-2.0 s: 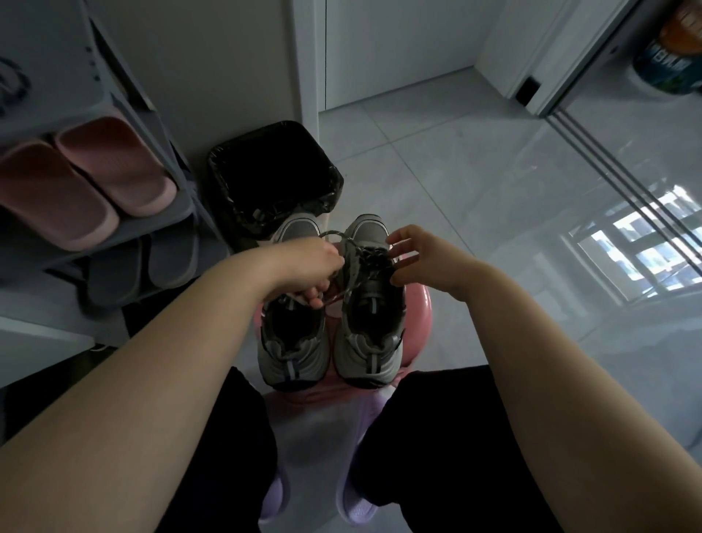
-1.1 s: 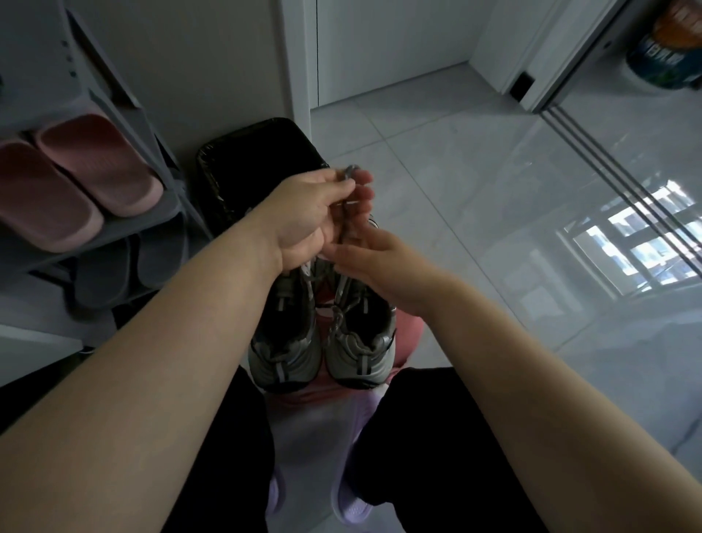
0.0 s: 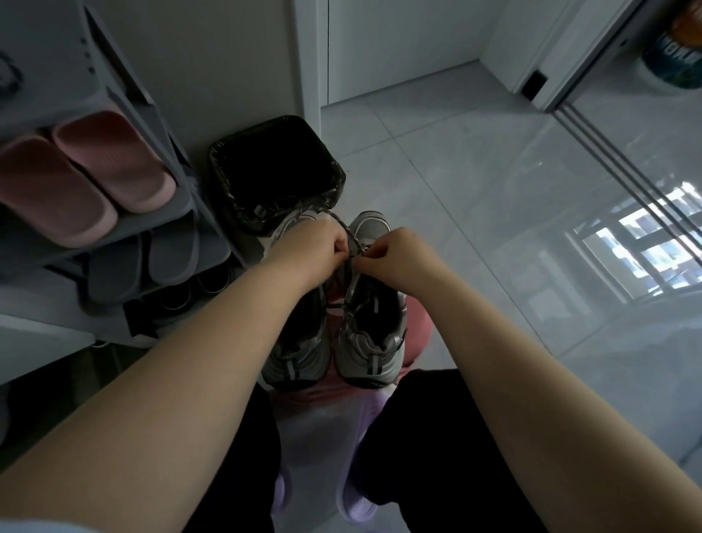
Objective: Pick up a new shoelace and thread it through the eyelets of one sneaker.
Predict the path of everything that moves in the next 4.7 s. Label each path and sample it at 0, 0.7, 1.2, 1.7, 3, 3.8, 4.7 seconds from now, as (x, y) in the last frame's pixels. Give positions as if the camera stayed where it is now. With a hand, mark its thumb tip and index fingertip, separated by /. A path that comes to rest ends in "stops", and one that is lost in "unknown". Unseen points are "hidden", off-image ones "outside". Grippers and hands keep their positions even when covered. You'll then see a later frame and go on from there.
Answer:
dark speckled shoelace: (353, 242) (358, 243) (360, 242) (368, 252) (381, 259) (389, 259) (378, 254)
left hand: (345, 249)/(347, 253) (350, 256)/(353, 262) (350, 259)/(360, 262) (376, 270)/(363, 217) (367, 269)/(368, 237) (377, 303)/(366, 280) (348, 226)/(358, 217)
right hand: (353, 259)/(371, 278) (364, 267)/(356, 259) (369, 260)/(369, 266) (365, 262)/(361, 262) (385, 256)/(414, 269) (417, 262)/(399, 262) (397, 271)/(391, 268)

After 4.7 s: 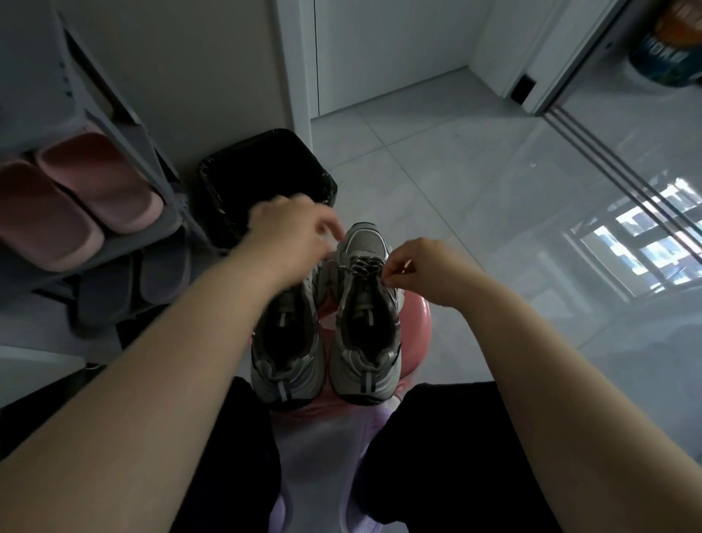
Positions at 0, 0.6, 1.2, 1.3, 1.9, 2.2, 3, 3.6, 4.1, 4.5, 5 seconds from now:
dark speckled shoelace: (369, 267) (391, 285) (384, 267) (378, 264) (362, 275) (362, 271) (359, 277) (356, 257) (349, 250) (359, 263) (352, 267)
left hand: (337, 240)/(347, 230) (379, 273)/(376, 275) (375, 263)/(375, 269) (368, 250)/(372, 261) (341, 303)/(322, 325) (348, 264)/(336, 273) (329, 309)/(319, 308) (357, 230)/(366, 238) (304, 217)/(320, 201) (358, 255)/(362, 252) (336, 275)/(338, 283)
right hand: (389, 283)/(383, 281) (384, 275)/(392, 275) (381, 294)/(397, 280) (378, 292)/(394, 277) (382, 293)/(390, 268) (381, 292)/(382, 267) (389, 292)/(388, 268) (352, 261)/(357, 268) (379, 255)/(359, 256) (350, 242)/(360, 250) (361, 283)/(353, 276)

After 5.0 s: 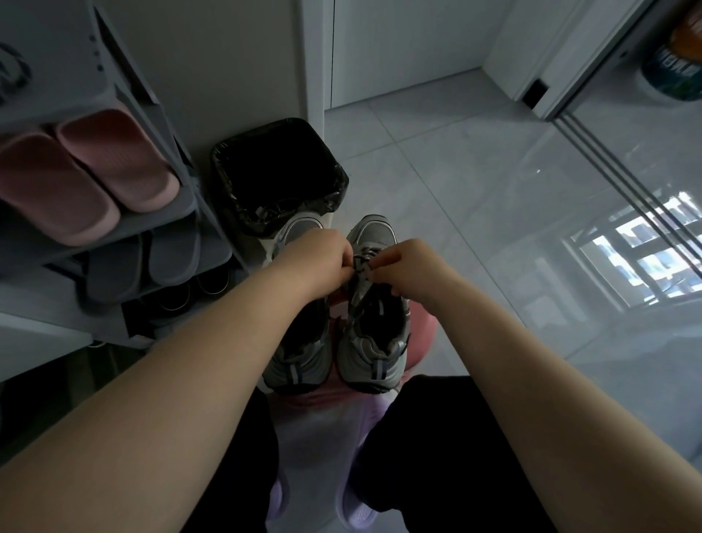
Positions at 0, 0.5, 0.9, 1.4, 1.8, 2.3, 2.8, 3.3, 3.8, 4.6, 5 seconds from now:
dark speckled shoelace: (365, 257) (366, 257) (367, 256) (370, 258) (388, 252) (404, 269) (394, 260) (391, 262) (382, 261) (390, 262) (399, 274)
left hand: (350, 264)/(351, 273) (351, 265)/(351, 273) (357, 264)/(357, 274) (370, 286)/(339, 236) (370, 287)/(360, 236) (378, 286)/(358, 267) (372, 274)/(364, 260) (377, 300)/(371, 283) (337, 246)/(346, 248) (393, 290)/(390, 277) (391, 272)/(383, 271)
right hand: (374, 274)/(365, 267) (372, 275)/(365, 266) (378, 272)/(363, 269) (376, 264)/(374, 268) (453, 201)/(460, 207) (459, 196)/(460, 204) (415, 250)/(424, 258) (422, 272)/(399, 273) (415, 280)/(406, 276) (397, 283)/(398, 276) (402, 267)/(407, 268)

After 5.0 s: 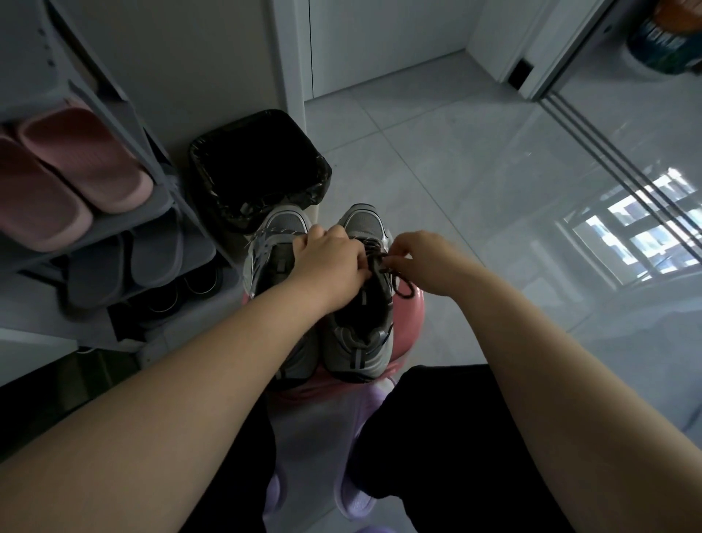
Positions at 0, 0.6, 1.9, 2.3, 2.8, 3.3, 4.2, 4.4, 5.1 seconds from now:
dark speckled shoelace: (382, 263) (367, 259) (358, 252) (351, 245) (351, 248) (355, 248) (356, 249) (356, 248) (371, 250)
left hand: (372, 261)/(365, 261) (338, 278)/(335, 282) (330, 255)/(342, 237) (357, 224)/(359, 231) (323, 226)/(324, 217) (334, 253)/(337, 253) (340, 260)/(342, 263) (336, 261)/(344, 255) (355, 273)/(356, 236)
right hand: (383, 255)/(390, 256) (370, 290)/(391, 266) (363, 275)/(376, 252) (346, 254)/(330, 251) (380, 255)/(358, 253) (353, 245)/(358, 271) (357, 265)/(345, 268) (362, 266)/(343, 266) (390, 244)/(392, 247)

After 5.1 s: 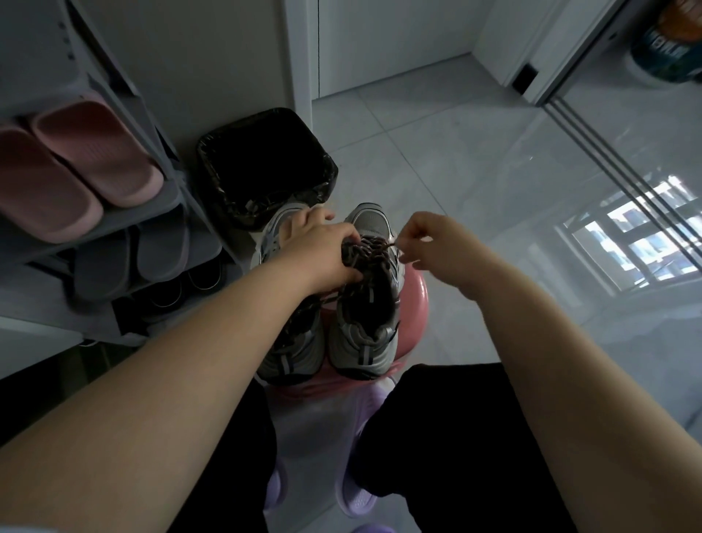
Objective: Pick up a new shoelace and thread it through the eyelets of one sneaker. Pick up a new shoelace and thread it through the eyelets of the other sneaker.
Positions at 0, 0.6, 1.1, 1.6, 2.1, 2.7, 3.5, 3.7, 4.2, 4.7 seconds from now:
dark speckled shoelace: (376, 249) (382, 247) (357, 260) (333, 275) stops
dark speckled shoelace: outside outside outside outside outside (56, 79) (333, 222) (327, 224) (322, 230) (316, 237)
left hand: (363, 271)/(364, 235) (362, 268)/(351, 248) (330, 276)/(329, 251) (229, 246)/(223, 226) outside (10, 120)/(19, 111) (223, 191)/(233, 200) (240, 192)/(253, 191) (339, 223)/(351, 222) (307, 237)/(316, 229)
right hand: (398, 243)/(401, 246) (485, 160)/(483, 170) (359, 272)/(362, 270) (266, 238)/(274, 251) outside (36, 59)/outside (439, 202)/(419, 216) (407, 215)/(392, 224) (311, 246)/(303, 258) (319, 244)/(319, 237)

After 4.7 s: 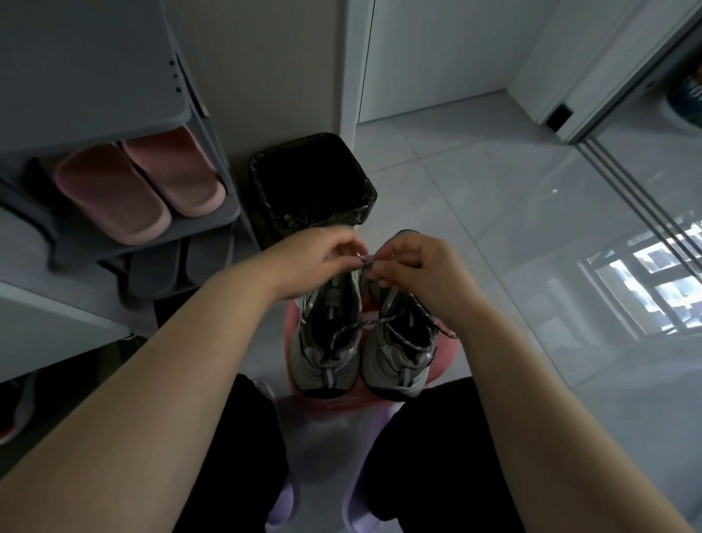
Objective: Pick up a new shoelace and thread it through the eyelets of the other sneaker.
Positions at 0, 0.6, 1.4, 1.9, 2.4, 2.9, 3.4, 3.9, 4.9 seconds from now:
dark speckled shoelace: (366, 260) (354, 259) (352, 225) (345, 245) (343, 245) (342, 247) (340, 256) (337, 255) (328, 254)
left hand: (362, 261)/(368, 253) (326, 250)/(338, 248) (308, 251)/(316, 254) (318, 253)/(326, 253) (323, 251)/(325, 251) (343, 269)/(325, 270) (325, 265)/(330, 251) (319, 264)/(331, 248) (324, 264)/(340, 253)
right hand: (373, 268)/(373, 262) (454, 337)/(444, 325) (367, 236)/(366, 231) (360, 245)/(363, 258) (356, 243)/(356, 250) (353, 253)/(357, 256) (357, 270)/(353, 245) (355, 267)/(346, 251) (338, 253)/(342, 256)

